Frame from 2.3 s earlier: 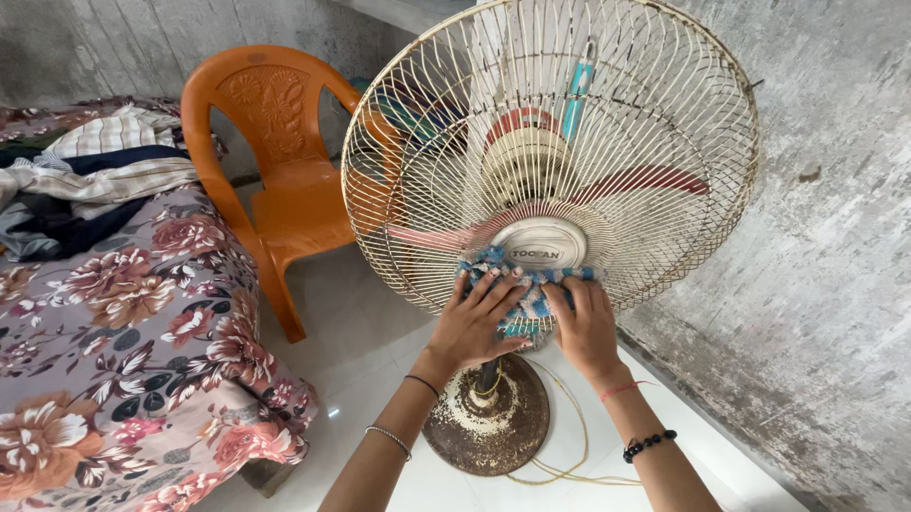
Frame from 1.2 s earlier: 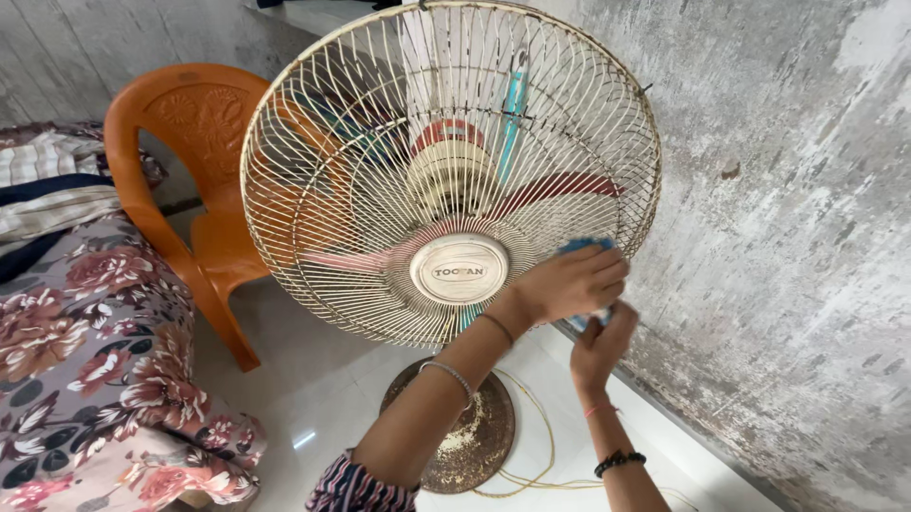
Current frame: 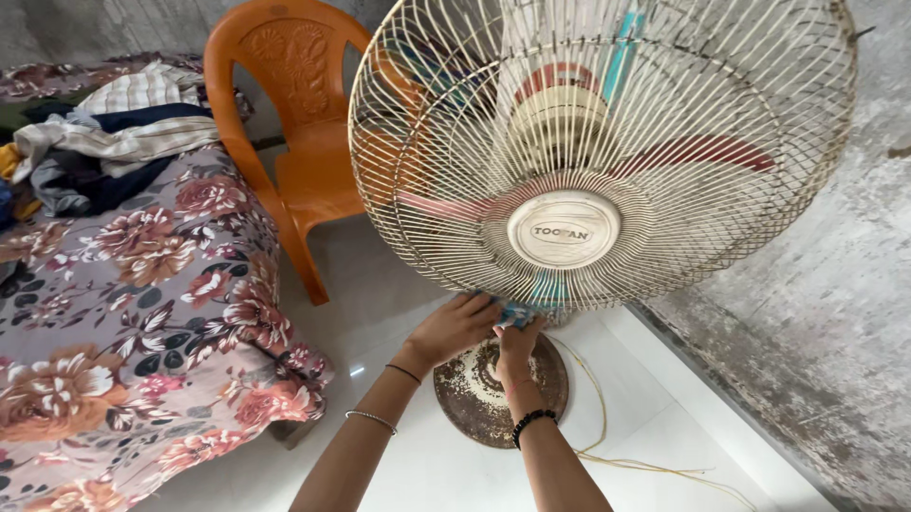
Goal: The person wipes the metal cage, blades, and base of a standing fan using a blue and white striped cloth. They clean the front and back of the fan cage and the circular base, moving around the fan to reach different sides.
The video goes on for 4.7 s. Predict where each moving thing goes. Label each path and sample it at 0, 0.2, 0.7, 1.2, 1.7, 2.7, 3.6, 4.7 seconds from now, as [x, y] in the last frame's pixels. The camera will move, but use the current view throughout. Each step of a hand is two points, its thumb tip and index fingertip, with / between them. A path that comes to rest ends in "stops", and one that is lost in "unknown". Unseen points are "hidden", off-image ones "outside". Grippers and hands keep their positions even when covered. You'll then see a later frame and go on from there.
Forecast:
blue and white striped cloth: [515, 313] [470, 309] [406, 257] [425, 278] [433, 248] [630, 218] [567, 255] [533, 280]
left hand: [477, 332]/[491, 321] [434, 327]/[447, 307] [410, 266]/[398, 260] [392, 295]/[376, 282] [373, 272]/[390, 242] [555, 257]/[581, 219] [510, 266]/[528, 239] [476, 301]/[499, 295]
right hand: [506, 323]/[535, 305] [474, 326]/[487, 304] [419, 280]/[406, 259] [452, 297]/[430, 275] [463, 263]/[443, 245] [683, 242]/[666, 211] [602, 270]/[595, 250] [584, 297]/[572, 278]

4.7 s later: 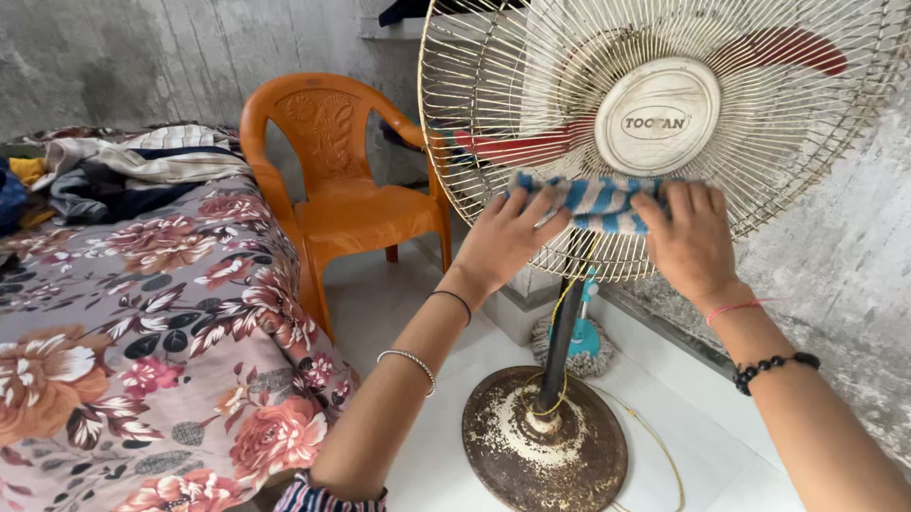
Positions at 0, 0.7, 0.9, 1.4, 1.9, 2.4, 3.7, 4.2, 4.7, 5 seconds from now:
blue and white striped cloth: [598, 202] [603, 215] [637, 165] [672, 213] [702, 210] [647, 196] [536, 237] [538, 199] [546, 226] [600, 209]
left hand: [533, 234]/[564, 213] [537, 236]/[580, 217] [559, 215]/[604, 197] [622, 228]/[651, 210] [640, 236]/[669, 219] [588, 224]/[607, 203] [487, 243]/[505, 225] [506, 238]/[497, 202] [504, 235]/[516, 215] [550, 234]/[566, 212]
right hand: [653, 225]/[639, 199] [656, 228]/[637, 208] [694, 188]/[687, 149] [705, 244]/[710, 210] [740, 227]/[743, 199] [709, 210]/[682, 194] [574, 264]/[556, 248] [571, 251]/[567, 225] [585, 251]/[560, 239] [641, 228]/[624, 209]

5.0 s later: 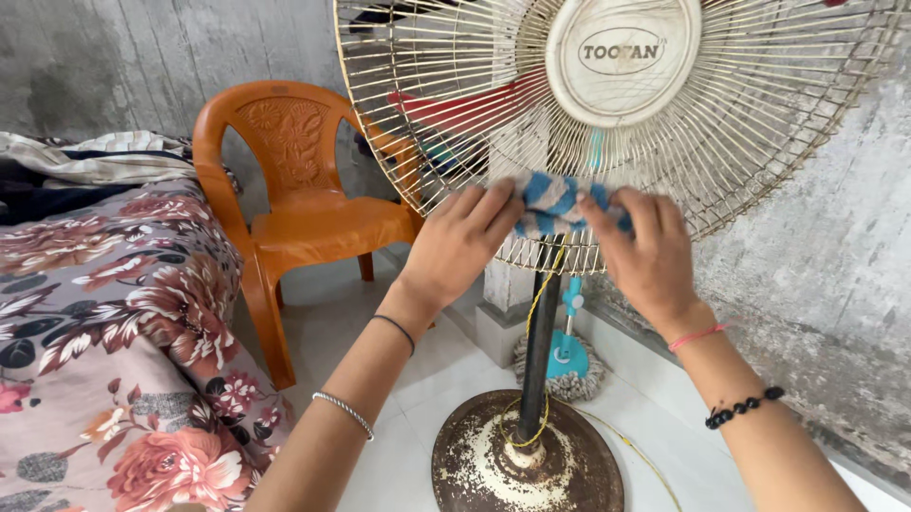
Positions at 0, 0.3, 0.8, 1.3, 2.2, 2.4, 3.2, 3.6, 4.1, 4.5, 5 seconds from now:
blue and white striped cloth: [555, 205] [574, 228] [652, 152] [597, 20] [424, 144] [443, 198] [551, 303] [546, 294] [555, 222] [555, 290] [536, 322]
left hand: [498, 236]/[514, 209] [514, 251]/[536, 225] [587, 192]/[624, 151] [533, 67]/[559, 17] [379, 184]/[399, 153] [393, 217]/[416, 192] [495, 339]/[523, 306] [547, 346]/[532, 292] [556, 285]/[549, 280] [564, 311]/[533, 268] [546, 350]/[522, 320]
right hand: [607, 228]/[582, 202] [619, 245]/[595, 224] [715, 183]/[707, 147] [657, 49]/[637, 11] [482, 159]/[446, 133] [496, 237]/[460, 206] [604, 318]/[582, 302] [565, 305]/[568, 283] [574, 239]/[579, 217] [581, 272]/[569, 272] [551, 342]/[560, 319]

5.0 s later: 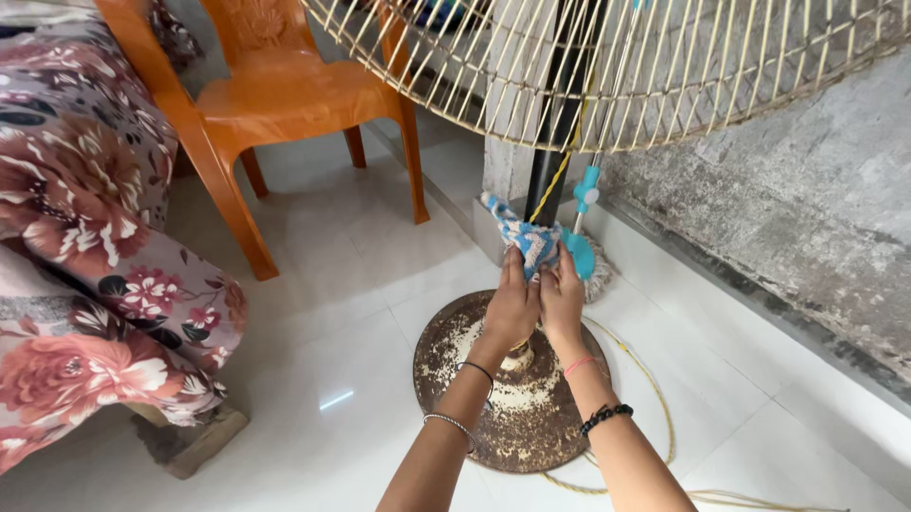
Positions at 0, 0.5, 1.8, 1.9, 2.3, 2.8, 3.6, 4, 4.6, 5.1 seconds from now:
blue and white striped cloth: [530, 239] [523, 297] [516, 351] [528, 323] [524, 361] [530, 380] [446, 376] [453, 362] [456, 417] [446, 365]
left hand: [538, 273]/[512, 235] [536, 325]/[506, 285] [522, 350]/[507, 331] [522, 335]/[512, 310] [521, 372]/[503, 350] [512, 409]/[504, 368] [464, 417]/[444, 386] [454, 390]/[445, 360] [461, 447]/[444, 411] [461, 385]/[449, 358]
right hand: [545, 264]/[560, 237] [544, 306]/[547, 289] [531, 368]/[541, 354] [538, 349]/[549, 331] [545, 372]/[554, 353] [547, 386]/[556, 373] [458, 383]/[448, 357] [462, 399]/[456, 374] [475, 454]/[458, 433] [465, 391]/[459, 365]

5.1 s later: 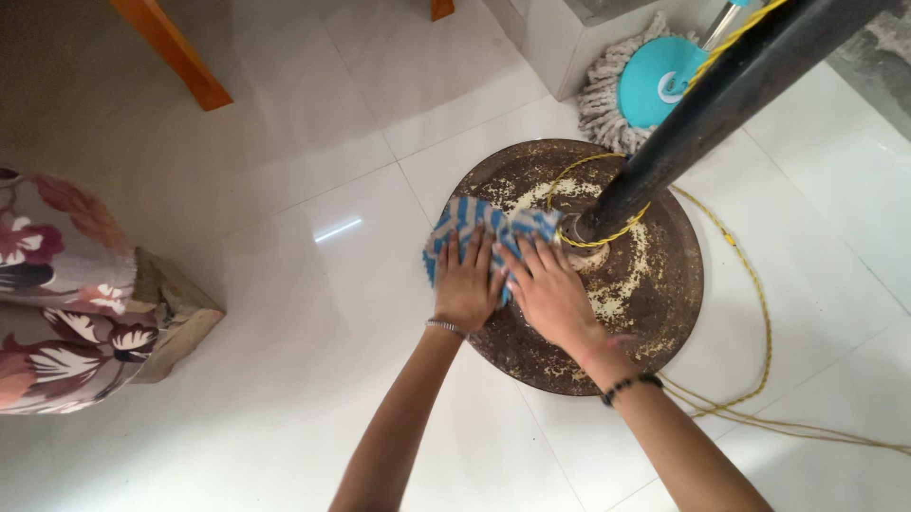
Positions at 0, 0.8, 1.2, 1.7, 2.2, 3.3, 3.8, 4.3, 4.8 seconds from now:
blue and white striped cloth: [487, 242] [616, 351] [664, 253] [663, 302] [670, 279] [495, 291] [480, 176] [493, 259] [531, 264]
left hand: [505, 269]/[490, 231] [615, 406]/[614, 351] [670, 297]/[656, 235] [668, 370]/[663, 303] [685, 337]/[673, 265] [520, 336]/[478, 284] [496, 185]/[466, 164] [515, 316]/[475, 267] [564, 311]/[526, 246]
right hand: [512, 281]/[505, 244] [645, 368]/[661, 328] [685, 258]/[690, 235] [694, 320]/[704, 286] [686, 283]/[701, 250] [511, 327]/[501, 279] [495, 181]/[489, 145] [501, 282]/[502, 235] [547, 298]/[548, 251]

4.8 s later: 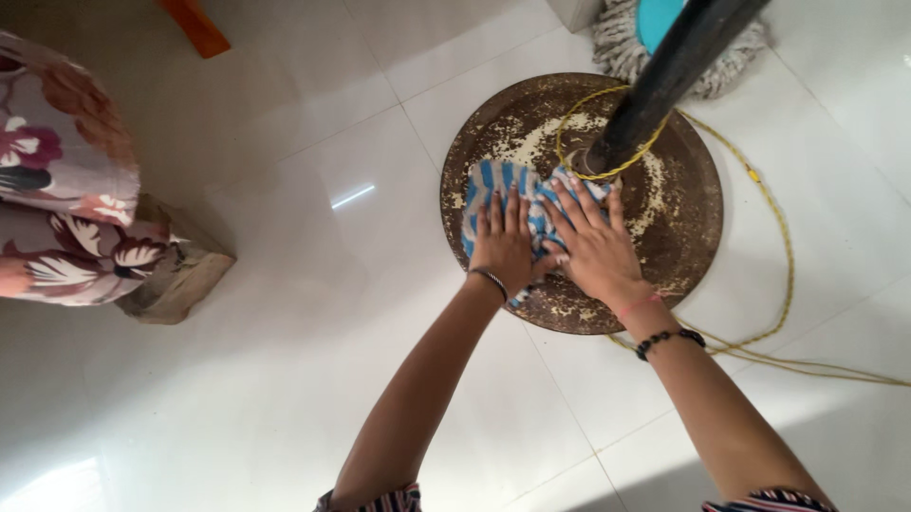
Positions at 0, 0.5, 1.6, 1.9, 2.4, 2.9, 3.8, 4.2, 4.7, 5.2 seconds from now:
blue and white striped cloth: [530, 213] [638, 276] [700, 187] [691, 174] [600, 308] [492, 184] [523, 308] [606, 250] [606, 257] [609, 197]
left hand: [564, 259]/[524, 196] [644, 347]/[636, 271] [718, 256]/[690, 159] [692, 233]/[678, 149] [595, 377]/[589, 305] [511, 204]/[476, 169] [543, 373]/[512, 300] [627, 299]/[604, 224] [583, 258]/[568, 223] [607, 214]/[576, 170]
right hand: [546, 247]/[546, 200] [658, 300]/[667, 260] [716, 194]/[727, 160] [705, 182]/[709, 144] [617, 343]/[622, 301] [499, 194]/[487, 155] [534, 331]/[520, 290] [610, 269]/[626, 223] [650, 251]/[656, 220] [635, 193]/[639, 160]

